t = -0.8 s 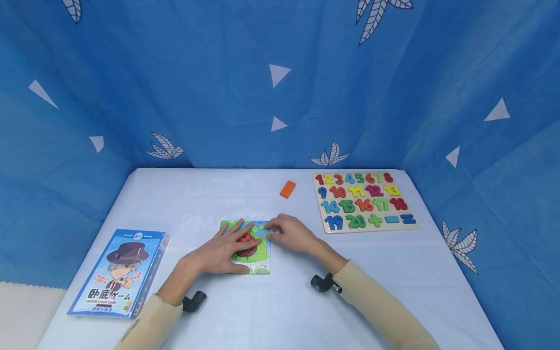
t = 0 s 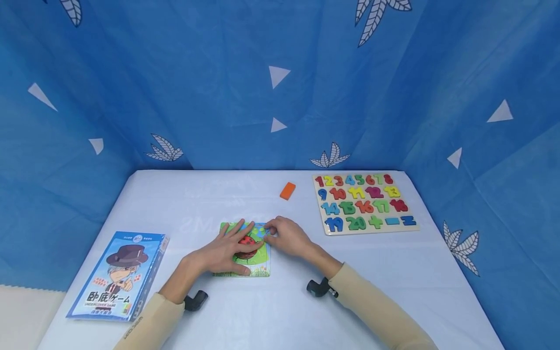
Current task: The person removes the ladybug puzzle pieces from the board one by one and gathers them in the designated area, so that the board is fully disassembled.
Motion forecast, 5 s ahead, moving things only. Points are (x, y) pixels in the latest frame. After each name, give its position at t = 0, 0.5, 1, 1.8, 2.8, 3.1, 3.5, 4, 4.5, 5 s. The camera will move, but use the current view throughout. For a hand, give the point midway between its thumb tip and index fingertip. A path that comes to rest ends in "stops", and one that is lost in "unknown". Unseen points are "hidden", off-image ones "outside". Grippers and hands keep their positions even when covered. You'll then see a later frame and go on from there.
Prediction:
blue and green corner jigsaw piece: (260, 231) (260, 231) (259, 232) (259, 231) (259, 229) (261, 229) (273, 225) (295, 218) (306, 223) (311, 226)
right hand: (263, 236) (263, 234) (264, 233) (260, 233) (260, 228) (263, 226) (277, 220) (297, 213) (307, 217) (312, 221)

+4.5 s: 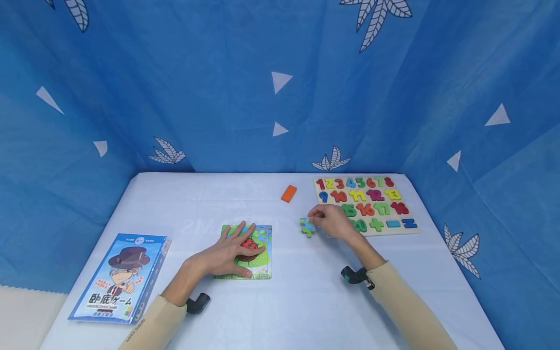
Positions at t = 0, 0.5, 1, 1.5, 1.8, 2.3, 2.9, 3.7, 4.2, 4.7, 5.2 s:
right hand: (309, 220) (314, 224) (316, 223) (316, 223) (314, 225) (315, 225) (314, 226) (312, 226) (309, 224) (282, 228) (259, 236)

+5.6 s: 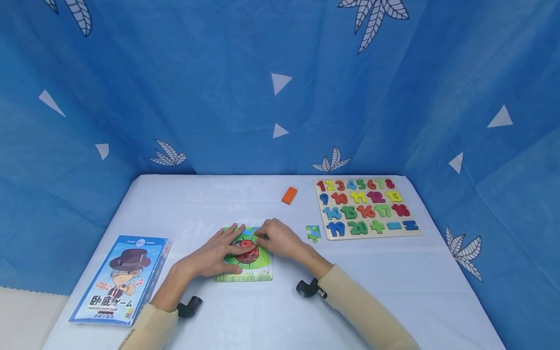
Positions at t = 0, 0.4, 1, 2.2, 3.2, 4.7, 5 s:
green, blue and red jigsaw piece: (248, 234) (248, 234) (247, 234) (247, 235) (246, 234) (272, 227) (279, 225)
right hand: (253, 240) (254, 241) (254, 241) (253, 240) (249, 234) (274, 225) (280, 222)

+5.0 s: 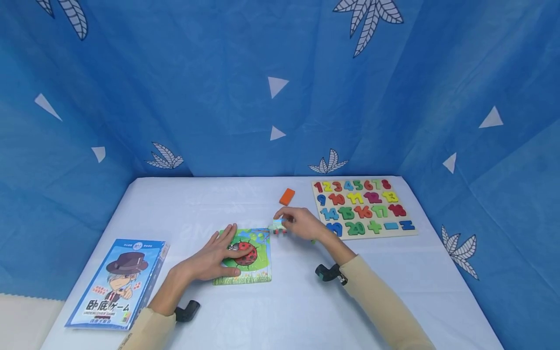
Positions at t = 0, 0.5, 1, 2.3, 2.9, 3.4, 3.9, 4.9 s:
green, blue and red jigsaw piece: (277, 227) (286, 229) (291, 230) (294, 233) stops
right hand: (278, 224) (285, 226) (287, 227) (291, 229) stops

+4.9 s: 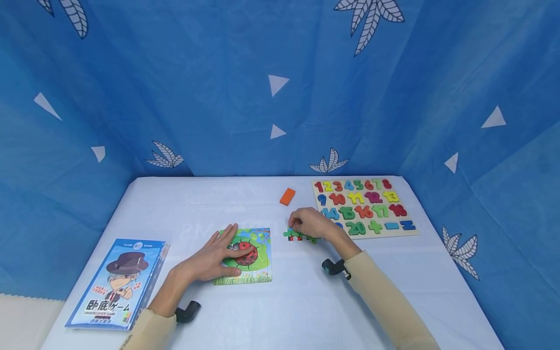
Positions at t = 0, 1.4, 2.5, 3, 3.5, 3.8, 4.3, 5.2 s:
right hand: (290, 230) (263, 240) (235, 247) (234, 246) (233, 246) (233, 245) (230, 239) (229, 237)

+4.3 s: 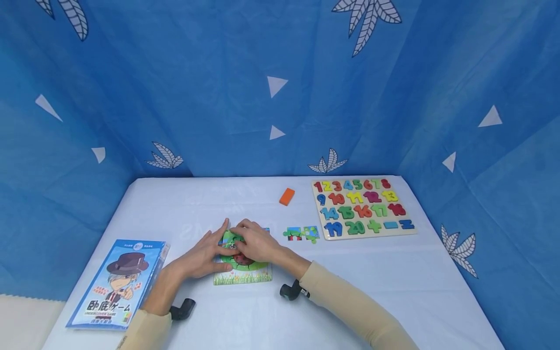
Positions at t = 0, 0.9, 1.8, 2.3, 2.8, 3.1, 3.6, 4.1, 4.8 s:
green jigsaw piece with ladybug eyes: (229, 238) (229, 238) (229, 237) (229, 238) (229, 238) (228, 238) (234, 232) (252, 229) (279, 225)
left hand: (234, 262) (235, 261) (235, 254) (235, 255) (234, 254) (234, 254) (235, 254) (237, 254) (251, 277)
right hand: (230, 239) (229, 237) (229, 236) (229, 236) (229, 236) (229, 235) (234, 228) (253, 223) (278, 219)

